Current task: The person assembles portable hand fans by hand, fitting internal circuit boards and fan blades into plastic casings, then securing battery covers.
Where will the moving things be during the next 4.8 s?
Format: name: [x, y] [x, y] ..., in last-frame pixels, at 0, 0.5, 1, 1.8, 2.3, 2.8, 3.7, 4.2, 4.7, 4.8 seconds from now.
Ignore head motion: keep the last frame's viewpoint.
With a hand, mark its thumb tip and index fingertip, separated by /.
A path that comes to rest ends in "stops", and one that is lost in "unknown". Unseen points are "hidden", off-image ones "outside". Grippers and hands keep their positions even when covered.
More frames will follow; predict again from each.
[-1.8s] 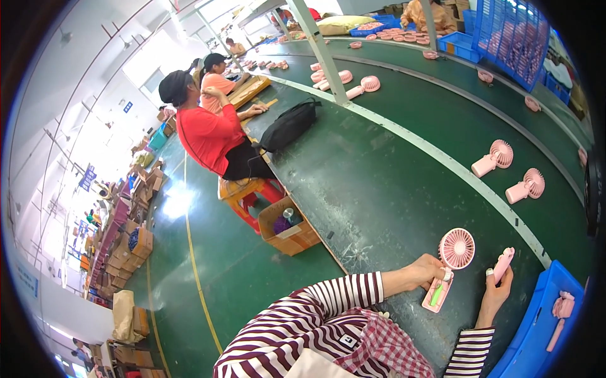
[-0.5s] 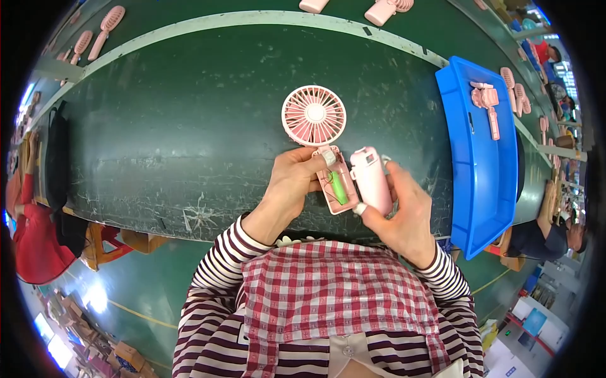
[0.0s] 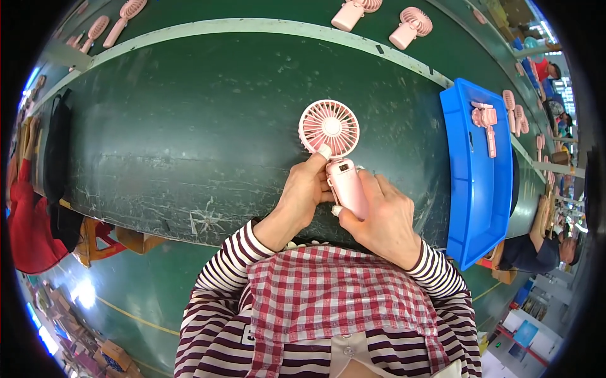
pink hand fan with green battery: [335, 149] [335, 148] [335, 147] [326, 140] [328, 135] [326, 138] [326, 135] [331, 129] [351, 123] [337, 122]
pink fan handle cover: [347, 189] [345, 186] [349, 186] [345, 186] [350, 178] [349, 181] [351, 166] [352, 167] [363, 171] [355, 166]
left hand: [323, 145]/[344, 160] [326, 145]/[344, 160] [344, 157]/[346, 161] [339, 161]/[345, 150] [351, 170]/[352, 146] [350, 171]/[349, 147] [346, 159]/[352, 143] [344, 150]/[350, 138] [338, 146]/[350, 138] [340, 146]/[349, 136]
right hand: [350, 210]/[362, 174] [348, 204]/[359, 172] [343, 206]/[358, 173] [338, 194]/[337, 185] [338, 189]/[338, 172] [341, 189]/[340, 173] [334, 180]/[337, 158] [335, 173]/[335, 156] [355, 167]/[341, 161] [341, 169]/[334, 159]

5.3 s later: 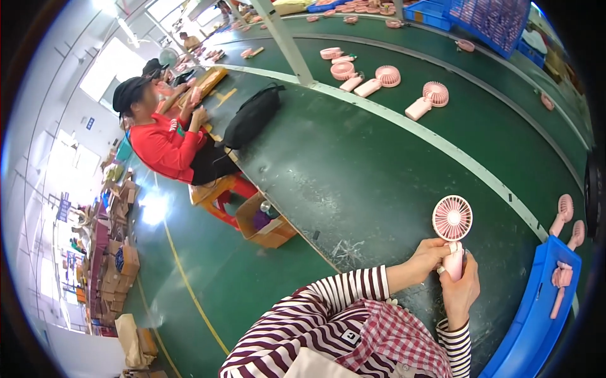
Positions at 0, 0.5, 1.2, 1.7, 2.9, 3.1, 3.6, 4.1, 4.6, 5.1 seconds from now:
pink hand fan with green battery: [454, 235] [455, 239] [456, 244] [457, 243] [440, 243] [441, 247] [446, 254] [450, 256] stops
pink fan handle cover: [454, 262] [455, 264] [458, 271] [460, 270] [463, 273] [462, 274] [463, 279] [460, 289] [449, 282] [448, 281]
left hand: [455, 244]/[459, 246] [457, 247]/[458, 251] [459, 267]/[464, 258] [460, 265]/[465, 256] [440, 259]/[442, 257] [438, 260]/[442, 260] [443, 266]/[447, 266] [447, 257]/[453, 268] [448, 250]/[455, 265] [450, 251]/[455, 265]
right hand: [447, 269]/[462, 259] [449, 275]/[464, 262] [455, 278]/[458, 267] [459, 276]/[460, 267] [456, 282]/[471, 272] [457, 283]/[471, 272] [459, 289]/[474, 275] [455, 300]/[473, 283] [445, 294]/[462, 274] [443, 292]/[460, 272]

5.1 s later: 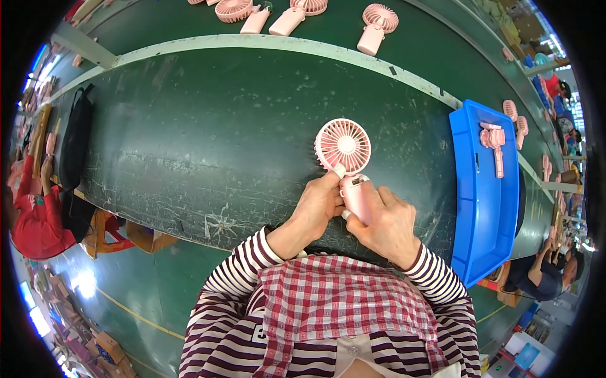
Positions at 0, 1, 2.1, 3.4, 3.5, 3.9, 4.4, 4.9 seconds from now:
pink hand fan with green battery: [347, 167] [349, 167] [352, 157] [359, 141] [358, 140] [361, 99] outside outside
pink fan handle cover: [357, 199] [358, 202] [360, 198] [365, 178] [364, 177] [355, 143] outside outside
pink hand fan with green battery: [242, 13] [242, 13] [242, 13] [242, 13] [242, 13] [242, 13] [242, 13] [428, 27]
left hand: [340, 165]/[356, 175] [354, 173]/[357, 179] [348, 175]/[356, 166] [347, 157]/[353, 146] [348, 160]/[352, 147] [332, 123]/[339, 112] [254, 17]/[231, 3] [353, 41]/[369, 16]
right hand: [358, 213]/[366, 183] [356, 214]/[368, 181] [347, 201]/[349, 195] [343, 189]/[342, 181] [342, 188]/[340, 179] [335, 150]/[329, 149] [331, 118]/[336, 114] [330, 117]/[332, 116]

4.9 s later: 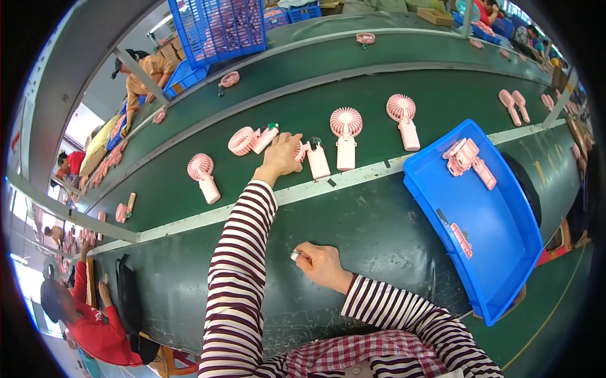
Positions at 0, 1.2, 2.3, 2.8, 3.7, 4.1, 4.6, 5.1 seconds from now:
pink hand fan with green battery: [308, 154] [359, 272] [343, 301] [335, 290] [300, 282] [327, 297] stops
left hand: [297, 168]/[297, 134] [331, 311]/[334, 296] [317, 294]/[335, 295] [344, 309]/[346, 296] [301, 283]/[311, 282] [330, 298]/[338, 299] [336, 304]/[345, 306] [331, 302]/[341, 302]
right hand: [297, 256]/[299, 253] [381, 278]/[391, 246] [366, 278]/[357, 262] [338, 249]/[332, 248] [331, 306]/[329, 299] [327, 308]/[320, 304] [329, 309]/[323, 301] [334, 313]/[325, 305]

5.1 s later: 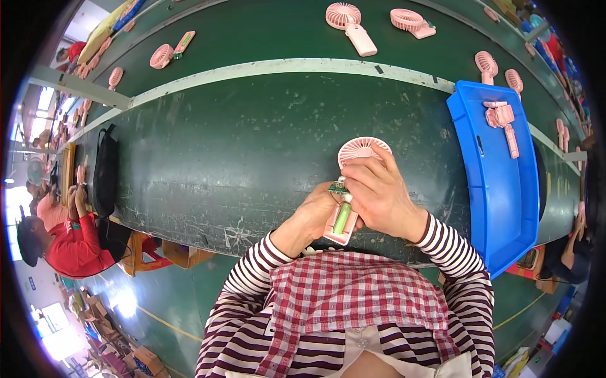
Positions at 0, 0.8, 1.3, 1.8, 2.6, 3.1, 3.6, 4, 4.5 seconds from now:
pink hand fan with green battery: [354, 180] [345, 159] [346, 167] [348, 169] [349, 171] [349, 174] [350, 177] [349, 176] [345, 174]
left hand: [351, 188]/[359, 192] [337, 162]/[354, 165] [337, 166]/[352, 169] [335, 166]/[353, 168] [338, 170]/[355, 174] [349, 185]/[355, 186] [351, 195]/[357, 192] [350, 192]/[356, 191] [346, 186]/[353, 183]
right hand: [355, 200]/[350, 186] [358, 200]/[360, 196] [361, 192]/[361, 186] [368, 181]/[365, 176] [370, 191]/[363, 179] [362, 200]/[358, 186] [363, 207]/[359, 193] [360, 202]/[362, 193] [360, 196]/[360, 188]

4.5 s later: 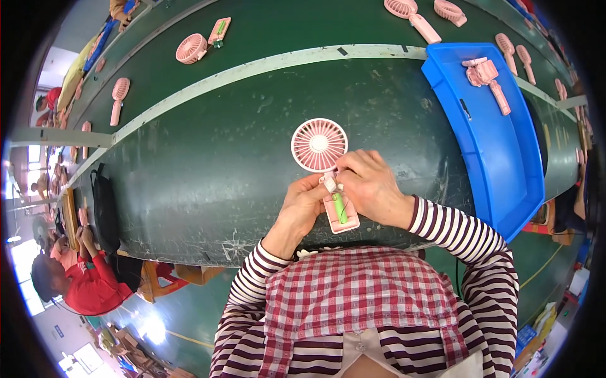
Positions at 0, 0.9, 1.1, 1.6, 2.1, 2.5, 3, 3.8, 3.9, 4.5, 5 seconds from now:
pink hand fan with green battery: [327, 167] [313, 157] [312, 155] [311, 155] [312, 157] [320, 170] [311, 160] [316, 159] [316, 161] [321, 165] [327, 166]
pink fan handle cover: hidden hidden hidden hidden hidden hidden hidden [475, 73] [424, 94] [332, 173] [360, 191]
left hand: [331, 179]/[339, 174] [322, 173]/[325, 164] [321, 170]/[324, 162] [320, 170]/[324, 163] [319, 171]/[323, 164] [322, 191]/[327, 183] [319, 177]/[324, 170] [321, 174]/[326, 169] [322, 175]/[327, 170] [331, 179]/[337, 175] [327, 170]/[341, 172]
right hand: [346, 186]/[344, 179] [345, 179]/[345, 145] [353, 180]/[346, 146] [358, 184]/[344, 157] [360, 187]/[341, 163] [354, 220]/[341, 212] [462, 86]/[456, 73] [490, 85]/[485, 72] [453, 105]/[445, 87] [345, 193]/[345, 161] [365, 208]/[368, 172]

